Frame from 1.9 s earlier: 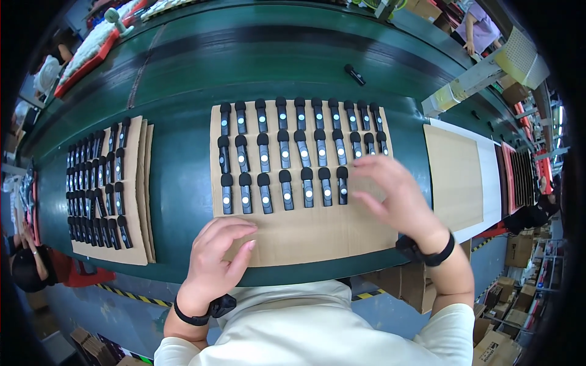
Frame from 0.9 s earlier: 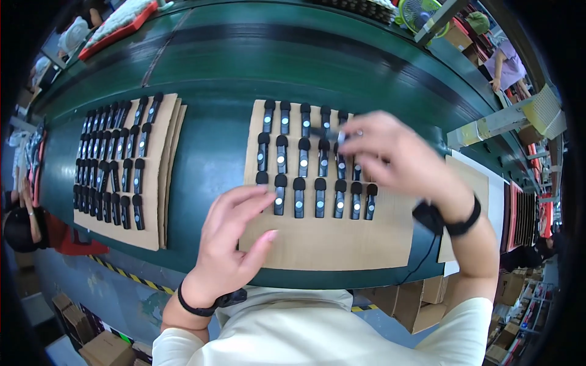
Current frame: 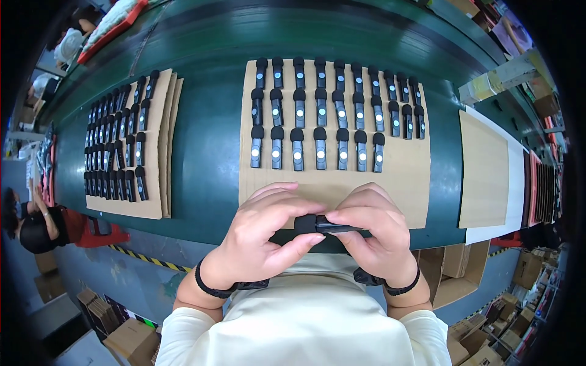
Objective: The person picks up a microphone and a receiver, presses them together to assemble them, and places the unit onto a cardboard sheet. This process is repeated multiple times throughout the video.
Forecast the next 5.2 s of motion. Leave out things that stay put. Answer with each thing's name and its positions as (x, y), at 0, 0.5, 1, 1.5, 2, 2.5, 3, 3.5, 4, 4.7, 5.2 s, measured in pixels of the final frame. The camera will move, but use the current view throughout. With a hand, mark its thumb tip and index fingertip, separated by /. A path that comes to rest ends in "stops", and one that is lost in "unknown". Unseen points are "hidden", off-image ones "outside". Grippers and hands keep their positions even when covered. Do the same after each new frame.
small black microphone: (325, 224) (329, 223) (327, 224) (327, 220) (342, 215) (395, 167) (395, 155) stops
small black microphone: hidden hidden hidden hidden hidden hidden hidden (469, 78) (469, 78) (458, 75) (504, 122)
left hand: (316, 236)/(317, 211) (314, 233)/(320, 212) (322, 233)/(323, 209) (323, 231)/(322, 209) (318, 226)/(325, 202) (251, 181)/(237, 141) (254, 184)/(236, 137) (246, 180)/(230, 139) (222, 206)/(205, 174) unknown
right hand: (330, 232)/(335, 212) (329, 232)/(338, 212) (330, 229)/(337, 213) (337, 231)/(345, 208) (345, 223)/(350, 205) (397, 190)/(400, 179) (395, 183)/(395, 166) (449, 167)/(453, 153) (478, 117)/(480, 114) (454, 84)/(454, 79) (493, 127)/(490, 121)

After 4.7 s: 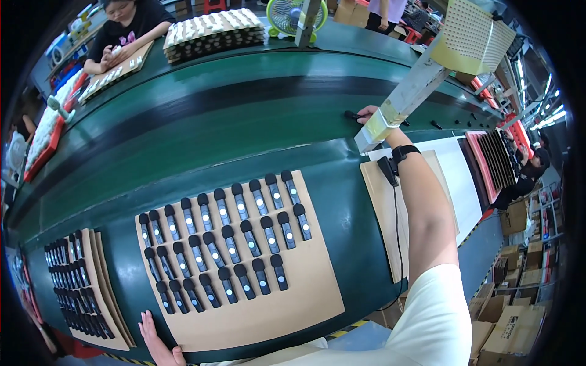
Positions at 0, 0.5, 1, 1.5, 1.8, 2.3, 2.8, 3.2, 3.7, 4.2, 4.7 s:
small black microphone: (355, 116) (414, 159) (270, 359) outside outside outside (224, 365) (235, 360) (291, 292) (300, 266) (294, 264)
right hand: (358, 123)/(357, 115) (408, 157)/(405, 149) (283, 340)/(280, 332) (246, 355)/(239, 349) (246, 354)/(237, 349) (247, 354)/(237, 351) (251, 355)/(248, 344) (249, 355)/(240, 352) (308, 289)/(303, 283) (318, 279)/(311, 273) (346, 200)/(342, 185)

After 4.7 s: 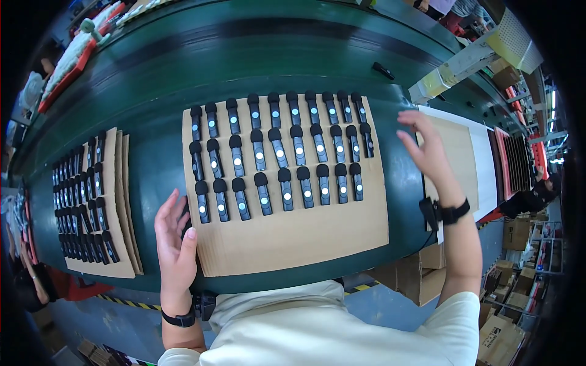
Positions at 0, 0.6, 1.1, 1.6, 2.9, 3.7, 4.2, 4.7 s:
small black microphone: (383, 70) (381, 70) (351, 245) (280, 283) (276, 277) (283, 274) (339, 236) (375, 194)
left hand: (193, 229)/(174, 195) (175, 245)/(161, 222) (259, 264)/(254, 242) (275, 281)/(271, 266) (274, 279)/(272, 262) (281, 272)/(278, 257) (238, 256)/(231, 237) (190, 227)/(172, 196)
right hand: (402, 137)/(401, 121) (384, 79)/(386, 69) (355, 244)/(357, 228) (290, 279)/(288, 262) (286, 273)/(288, 261) (289, 277)/(293, 262) (342, 238)/(344, 223) (380, 212)/(381, 204)

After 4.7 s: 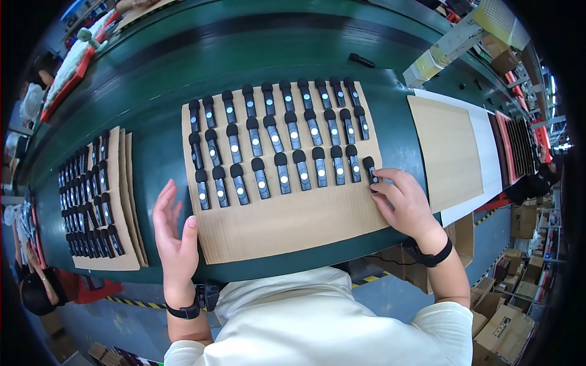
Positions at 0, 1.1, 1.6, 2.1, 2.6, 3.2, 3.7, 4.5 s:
small black microphone: (372, 174) (371, 159) stops
small black microphone: (362, 60) (340, 58) (359, 114) (253, 270) (255, 270) (261, 276) (265, 272) (272, 262)
left hand: (191, 215)/(173, 187) (166, 224)/(154, 200) (212, 236)/(195, 207) (276, 263)/(267, 244) (265, 266)/(265, 242) (277, 248)/(285, 259) (280, 249)/(288, 259) (272, 255)/(289, 247)
right hand: (380, 194)/(379, 186) (349, 65)/(350, 57) (384, 131)/(379, 114) (300, 263)/(299, 233) (294, 259)/(290, 233) (289, 265)/(278, 243) (287, 266)/(282, 242) (291, 263)/(288, 238)

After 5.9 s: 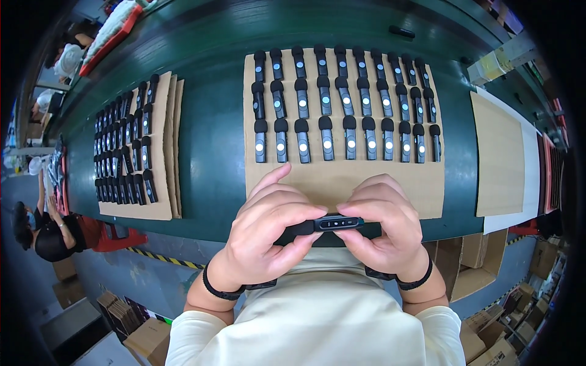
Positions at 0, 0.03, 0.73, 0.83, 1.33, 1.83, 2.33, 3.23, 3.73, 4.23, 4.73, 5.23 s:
small black microphone: (328, 223) (328, 223) (318, 223) (308, 223) (270, 192) (271, 181) (256, 188) (268, 185) (261, 184) (254, 180) stops
small black microphone: (401, 32) (401, 32) (401, 32) (401, 32) (401, 32) (401, 32) (401, 32) (401, 32) (401, 32) (401, 32) (401, 32) (246, 18)
small black microphone: hidden hidden (435, 46) (435, 46) (435, 46) (435, 46) (435, 46) (435, 46) (435, 46) (435, 46) (435, 46) (353, 18)
left hand: (313, 229)/(318, 211) (313, 229)/(318, 211) (310, 227)/(312, 207) (299, 228)/(301, 208) (250, 204)/(239, 166) (257, 208)/(246, 165) (256, 199)/(243, 159) (277, 197)/(262, 181) (273, 194)/(260, 183) (238, 150)/(219, 132) (244, 24)/(239, 20) (256, 34)/(253, 25)
right hand: (336, 230)/(344, 207) (336, 230)/(343, 207) (325, 231)/(317, 214) (316, 233)/(306, 216) (285, 217)/(272, 206) (281, 212)/(269, 198) (345, 210)/(340, 191) (356, 209)/(353, 194) (350, 210)/(347, 194) (408, 172)/(403, 155) (397, 34)/(392, 23) (370, 34)/(363, 24)

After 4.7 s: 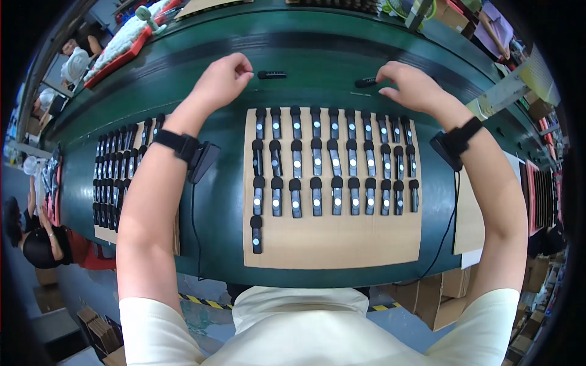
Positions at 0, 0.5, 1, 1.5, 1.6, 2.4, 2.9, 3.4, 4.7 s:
small black microphone: (272, 75) (255, 72) (234, 86) (260, 266) (264, 271) (275, 268) (280, 265) (292, 266) (278, 229)
small black microphone: (366, 82) (346, 76) (308, 158) (332, 265) (328, 268) (329, 270) (327, 262) (309, 270) (299, 233)
left hand: (250, 74)/(246, 70) (259, 81)/(257, 72) (258, 95)/(258, 81) (262, 271)/(257, 255) (266, 276)/(261, 260) unknown
right hand: (388, 91)/(384, 80) (363, 88)/(357, 77) (360, 169)/(365, 149) (326, 272)/(332, 254) (324, 274)/(327, 257) (320, 277)/(328, 261) (333, 266)/(338, 250) (309, 270)/(307, 258) (306, 258)/(300, 249)

